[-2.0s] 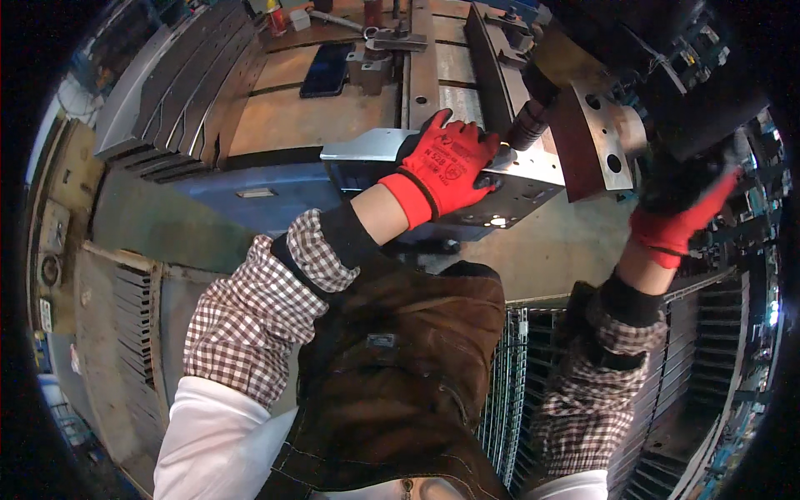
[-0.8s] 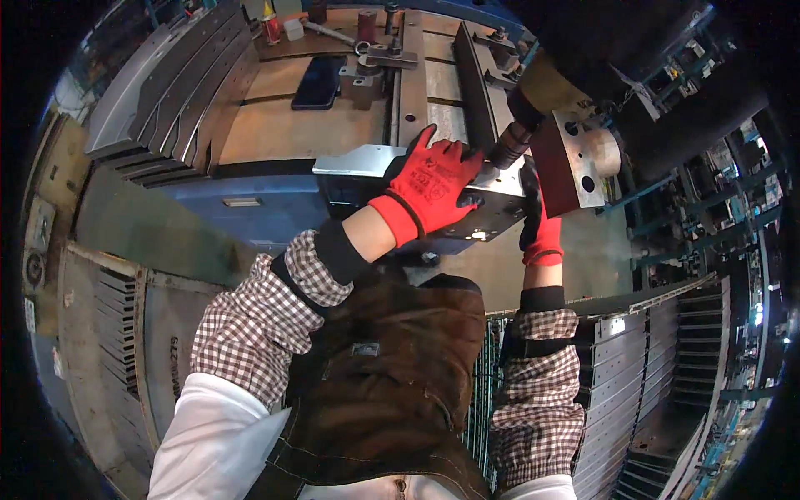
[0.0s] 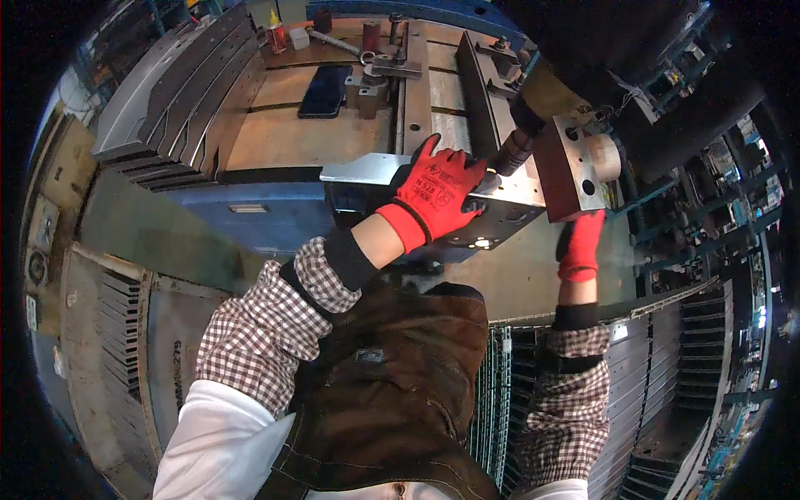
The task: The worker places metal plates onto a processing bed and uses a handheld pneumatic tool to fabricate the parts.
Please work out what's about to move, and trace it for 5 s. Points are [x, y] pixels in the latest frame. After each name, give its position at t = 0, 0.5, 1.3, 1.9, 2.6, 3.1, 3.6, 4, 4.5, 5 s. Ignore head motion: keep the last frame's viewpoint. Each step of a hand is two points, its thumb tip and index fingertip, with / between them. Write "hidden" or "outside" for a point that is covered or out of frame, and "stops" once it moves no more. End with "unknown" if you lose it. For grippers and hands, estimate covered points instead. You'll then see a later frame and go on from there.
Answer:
silver metal plate with holes: [432, 204] [438, 205] [439, 208] [439, 206] [450, 210] [447, 214] [442, 126] [450, 120] [449, 119] [441, 120]
black arm-mounted pneumatic tapping tool: [581, 69] [596, 68] [599, 62] [609, 36] outside outside outside outside outside outside
left hand: [473, 210]/[479, 162] [479, 212]/[484, 167] [480, 212]/[486, 165] [477, 211]/[484, 166] [449, 207]/[456, 135] [310, 222]/[332, 202] [334, 111]/[352, 106] [477, 192]/[492, 114] [500, 187]/[499, 135] [504, 187]/[507, 127]
right hand: [572, 190]/[576, 177] [726, 172]/[731, 110] [693, 140]/[704, 114] [731, 93]/[715, 64] [508, 247]/[516, 234] [551, 203]/[536, 201] [528, 123]/[526, 124] [532, 121]/[539, 128] unknown

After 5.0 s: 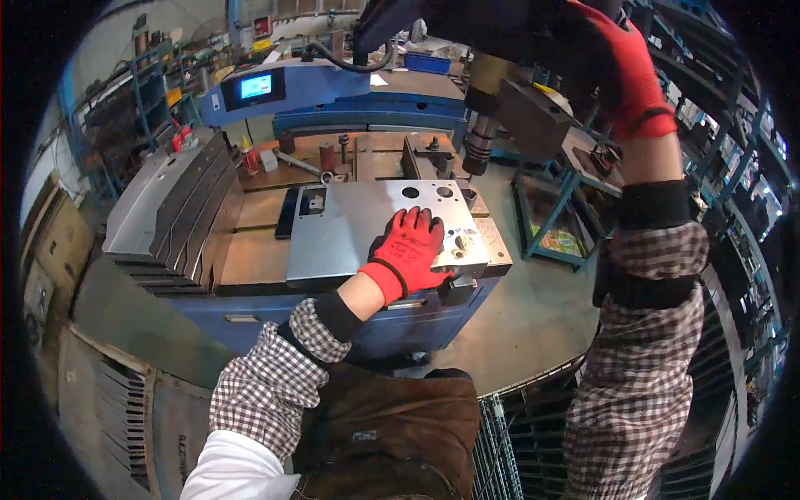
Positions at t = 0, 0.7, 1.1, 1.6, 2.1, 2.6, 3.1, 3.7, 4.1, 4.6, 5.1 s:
black arm-mounted pneumatic tapping tool: [512, 35] [511, 82] [505, 102] [503, 107] [506, 113] [506, 111] [505, 108] stops
right hand: [560, 3]/outside [583, 62]/[561, 35] [576, 89]/[569, 69] [572, 93]/[568, 70] [554, 102]/[575, 55] [553, 111]/[557, 75] [592, 102]/[583, 68] [572, 104]/[583, 70] [569, 111]/[580, 83] [475, 226]/[474, 219] [474, 236]/[470, 223]

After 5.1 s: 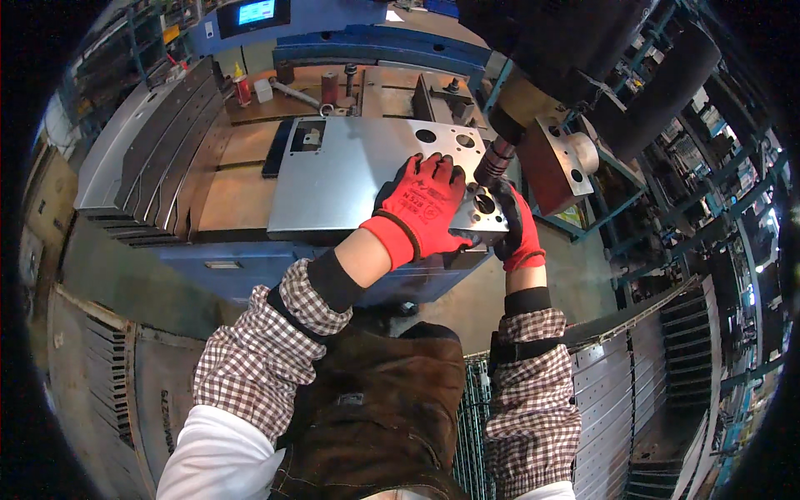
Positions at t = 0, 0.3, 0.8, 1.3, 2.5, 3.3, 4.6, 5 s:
black arm-mounted pneumatic tapping tool: [558, 60] [558, 60] [558, 60] [558, 60] [571, 54] [566, 48] [579, 47] [596, 75]
right hand: [493, 195]/[489, 180] [503, 190]/[490, 181] [500, 188]/[486, 180] [500, 198]/[495, 180] [656, 95]/[657, 62] [647, 76]/[655, 53] [686, 78]/[676, 42] [686, 121]/[701, 79]

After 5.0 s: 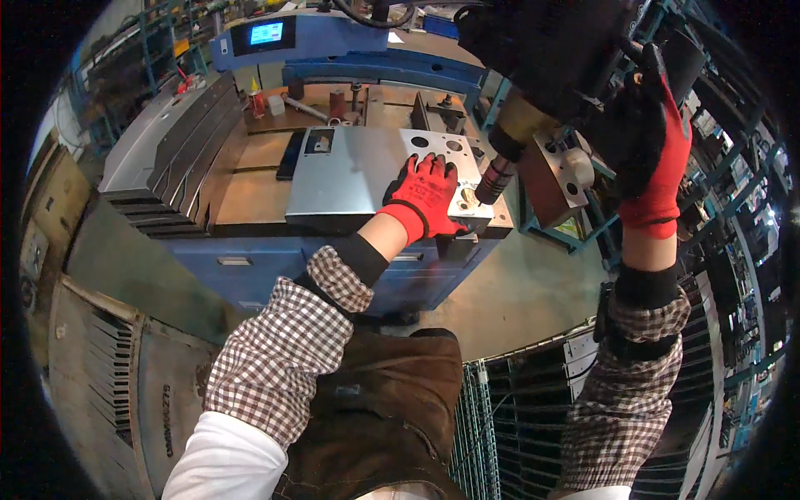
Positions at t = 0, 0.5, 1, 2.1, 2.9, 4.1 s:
black arm-mounted pneumatic tapping tool: [554, 77] [560, 72] [553, 79] [550, 79] [545, 93] [545, 90]
right hand: [624, 97]/[633, 59] [636, 80]/[635, 56] [628, 95]/[635, 59] [624, 94]/[634, 56] [613, 104]/[624, 64] [628, 107]/[634, 75]

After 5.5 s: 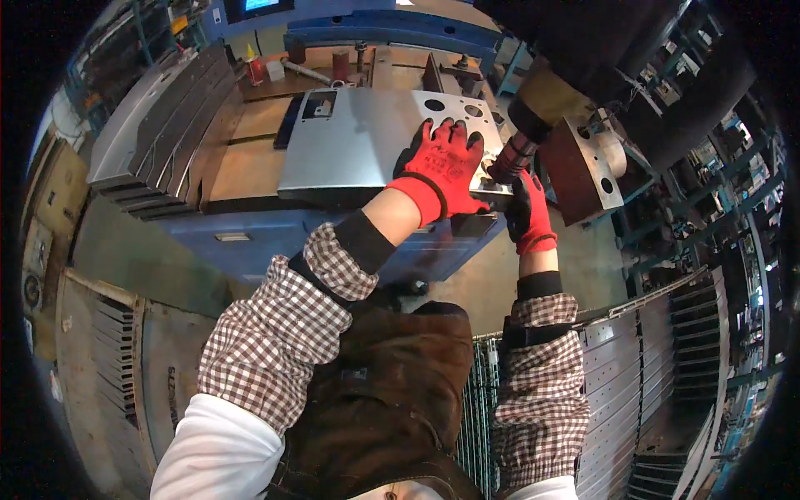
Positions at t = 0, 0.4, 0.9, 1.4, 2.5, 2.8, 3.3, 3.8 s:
silver metal plate with holes: [392, 142] [381, 145] [385, 143] [386, 143] [384, 144] [387, 143] [388, 144] [365, 148]
black arm-mounted pneumatic tapping tool: [588, 52] [588, 52] [588, 52] [588, 52] [580, 35] [587, 35] [593, 22] outside
left hand: [472, 205]/[469, 137] [471, 204]/[466, 136] [474, 205]/[467, 137] [475, 205]/[470, 135] [474, 204]/[467, 135] [476, 205]/[469, 136] [477, 207]/[468, 136] [408, 154]/[381, 78]
right hand: [509, 168]/[498, 160] [509, 165]/[494, 157] [495, 191]/[492, 156] [502, 175]/[495, 157] [698, 123]/[695, 86] [702, 122]/[694, 87] [706, 104]/[694, 69] unknown

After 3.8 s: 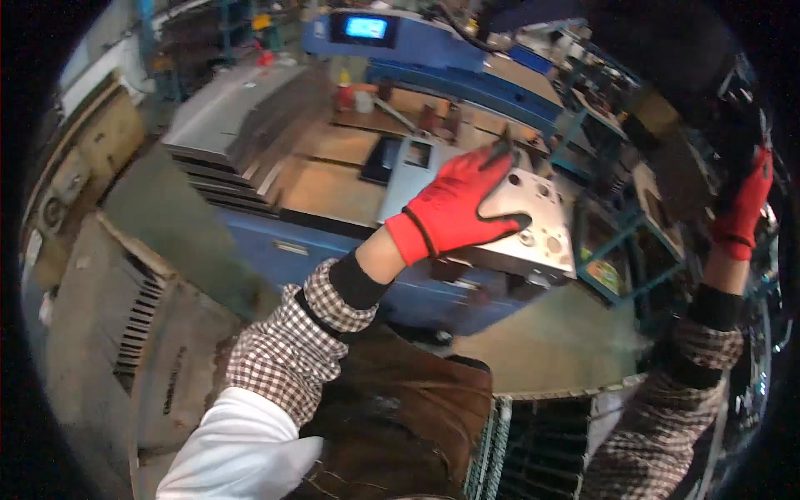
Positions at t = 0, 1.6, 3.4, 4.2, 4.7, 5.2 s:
silver metal plate with holes: [472, 210] [228, 67] [294, 68] hidden hidden hidden
left hand: [507, 225]/[499, 155] [185, 85]/[192, 81] [305, 96]/[296, 85] [450, 398]/[473, 386] [456, 386]/[473, 374] [449, 387]/[467, 375]
right hand: [750, 150]/[744, 131] [731, 130]/[742, 125] unknown

